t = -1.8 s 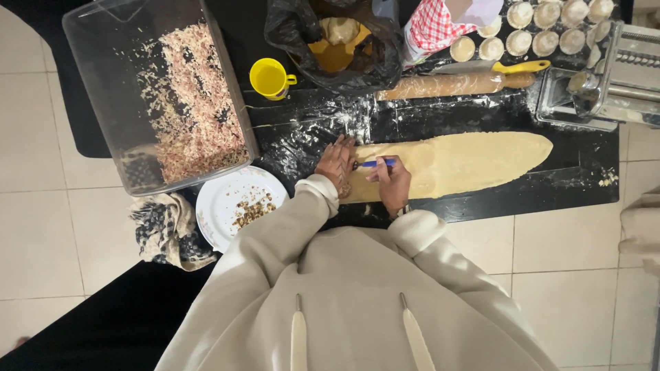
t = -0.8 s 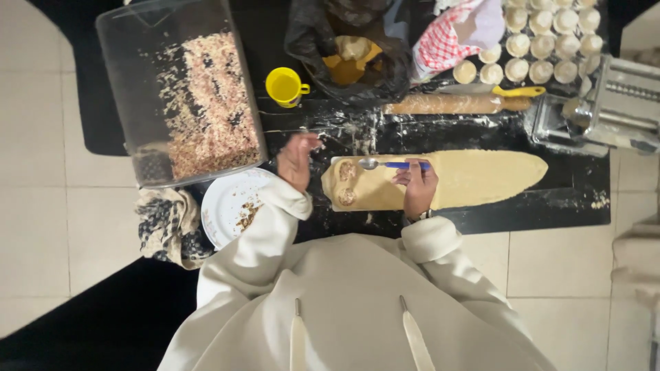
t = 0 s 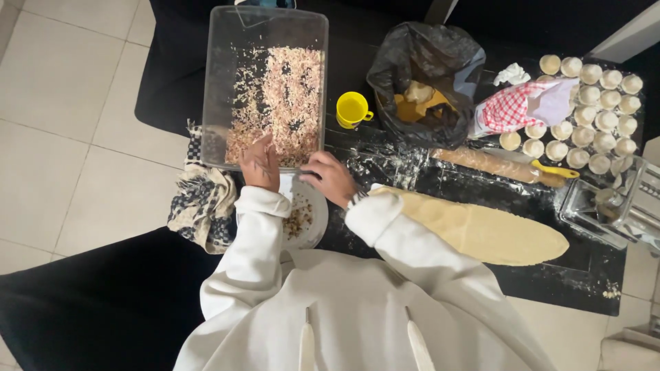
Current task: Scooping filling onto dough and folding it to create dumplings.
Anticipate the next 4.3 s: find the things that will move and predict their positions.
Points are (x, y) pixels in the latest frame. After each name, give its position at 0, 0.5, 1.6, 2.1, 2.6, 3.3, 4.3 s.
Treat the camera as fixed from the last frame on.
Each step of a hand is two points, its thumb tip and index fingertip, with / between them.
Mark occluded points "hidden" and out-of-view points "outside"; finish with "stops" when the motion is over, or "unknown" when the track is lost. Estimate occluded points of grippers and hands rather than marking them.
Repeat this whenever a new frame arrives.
blue-handled metal spoon: (314, 148) (300, 158) stops
left hand: (272, 143)/(270, 136) (322, 175)/(322, 169) (366, 188)/(369, 183) (373, 185)/(369, 184) (370, 195)/(373, 181) (372, 196)/(374, 175) (370, 194)/(376, 187)
right hand: (301, 179)/(303, 168) (399, 173)/(399, 171) (389, 175)/(392, 174) (385, 197)/(389, 195) (380, 215)/(380, 194) (380, 212)/(377, 193) (382, 209)/(379, 196)

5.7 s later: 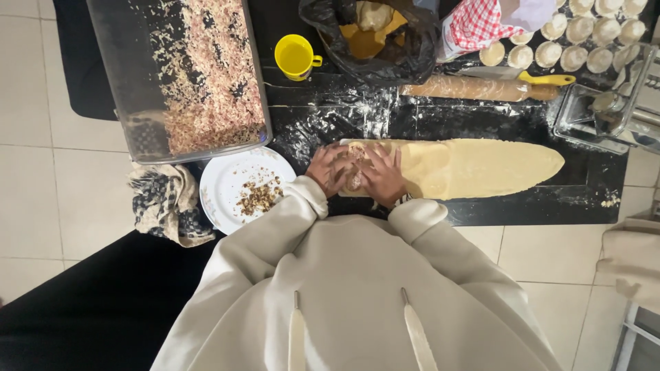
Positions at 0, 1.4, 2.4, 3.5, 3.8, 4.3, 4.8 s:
left hand: (348, 173)/(353, 160) (351, 178)/(351, 154) (351, 170)/(354, 149) (340, 178)/(342, 150) (341, 178)/(346, 154) (348, 177)/(349, 150) (349, 180)/(353, 153)

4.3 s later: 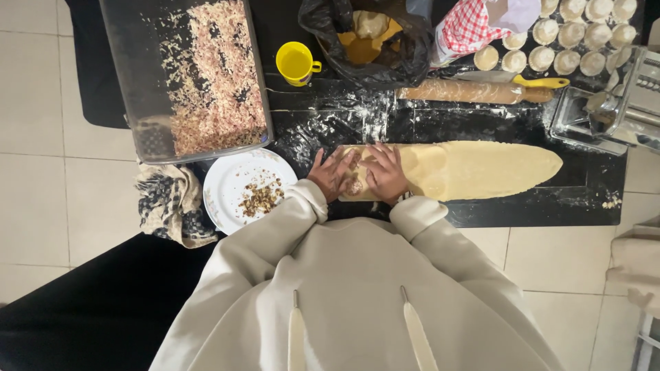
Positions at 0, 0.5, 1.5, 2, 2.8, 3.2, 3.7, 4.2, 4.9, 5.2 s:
blue-handled metal spoon: (263, 135) (263, 135) (263, 135) (263, 135) (263, 135) (263, 135) (263, 135) (274, 142) (221, 118) (228, 109)
left hand: (349, 181)/(350, 154) (351, 183)/(354, 156) (347, 175)/(352, 153) (349, 177)/(353, 153) (352, 177)/(352, 153) (351, 179)/(354, 155) (339, 167)/(335, 140) (192, 139)/(186, 136) (144, 145)/(146, 138) (148, 143)/(147, 137)
right hand: (369, 171)/(363, 162) (363, 173)/(360, 168) (365, 176)/(360, 166) (362, 172)/(359, 158) (361, 175)/(356, 162) (362, 168)/(360, 160) (347, 164)/(349, 155) (258, 152)/(261, 145) (203, 124)/(199, 115) (199, 115)/(203, 111)

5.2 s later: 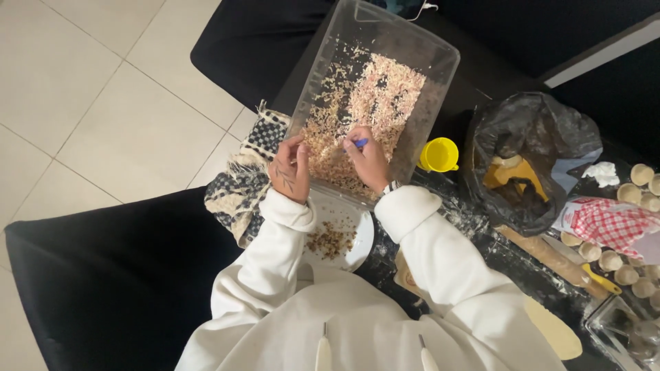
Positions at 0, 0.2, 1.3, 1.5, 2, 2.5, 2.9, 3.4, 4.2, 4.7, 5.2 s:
blue-handled metal spoon: (355, 143) (346, 148) (371, 155) (373, 163) (371, 175) (386, 172) (394, 178) (446, 231) (419, 241) (420, 244) (427, 250)
spoonful of pink minced filling: hidden hidden hidden hidden hidden (358, 168) (369, 175) (428, 222) (409, 232) stops
left hand: (302, 145)/(301, 137) (302, 145)/(301, 137) (357, 174)/(335, 136) (357, 170)/(342, 138) (357, 165)/(357, 146) (334, 149)/(327, 128) (355, 159)/(334, 137) (355, 179)/(335, 147) (401, 254)/(416, 234) (404, 256)/(420, 235) (400, 261)/(414, 235)
right hand: (345, 141)/(348, 139) (339, 148)/(338, 147) (398, 148)/(389, 150) (401, 158)/(391, 160) (400, 176)/(391, 176) (418, 176)/(407, 175) (430, 185)/(418, 184) (479, 245)/(473, 241) (445, 252)/(437, 248) (446, 255)/(438, 250) (452, 261)/(446, 255)

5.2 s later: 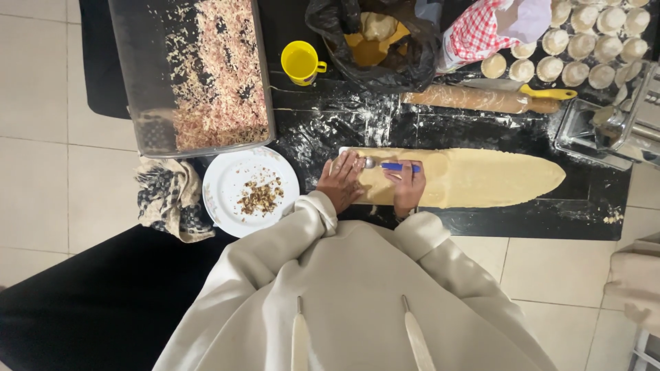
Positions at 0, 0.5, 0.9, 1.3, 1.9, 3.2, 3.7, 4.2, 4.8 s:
left hand: (363, 191)/(360, 160) (360, 190)/(358, 159) (357, 190)/(356, 180) (359, 192)/(356, 161) (360, 193)/(361, 163) (353, 191)/(354, 162) (354, 187)/(355, 162) (353, 185)/(355, 160) (362, 194)/(364, 162)

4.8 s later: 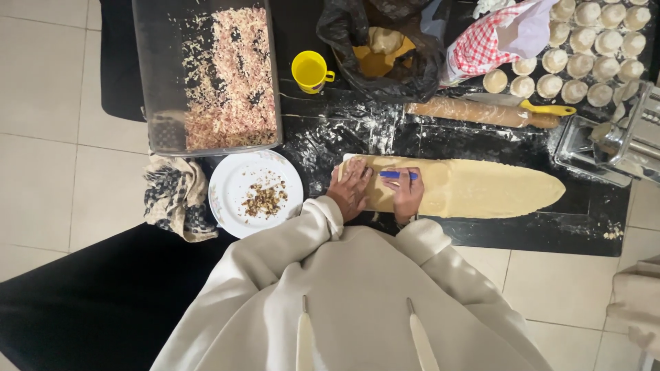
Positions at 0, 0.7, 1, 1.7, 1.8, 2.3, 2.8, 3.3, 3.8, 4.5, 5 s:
blue-handled metal spoon: (389, 174) (399, 174) (400, 172) (401, 171) (398, 171) (384, 169) (391, 164) (273, 139) stops
left hand: (366, 201)/(369, 169) (361, 192)/(364, 166) (362, 190)/(363, 163) (351, 171)/(360, 160) (354, 170)/(358, 161) (344, 167)/(345, 161) (244, 127)/(240, 123) (223, 137)/(214, 124) (279, 173)/(275, 161) (350, 190)/(354, 172) (354, 193)/(355, 171)
right hand: (405, 170)/(398, 170) (416, 169)/(409, 169) (418, 169)/(410, 168) (418, 166)/(413, 167) (413, 167)/(410, 167) (399, 167)/(398, 167) (405, 159)/(404, 160) (268, 148)/(271, 135) (303, 166)/(303, 146) (359, 187)/(359, 166) (363, 180)/(365, 162)

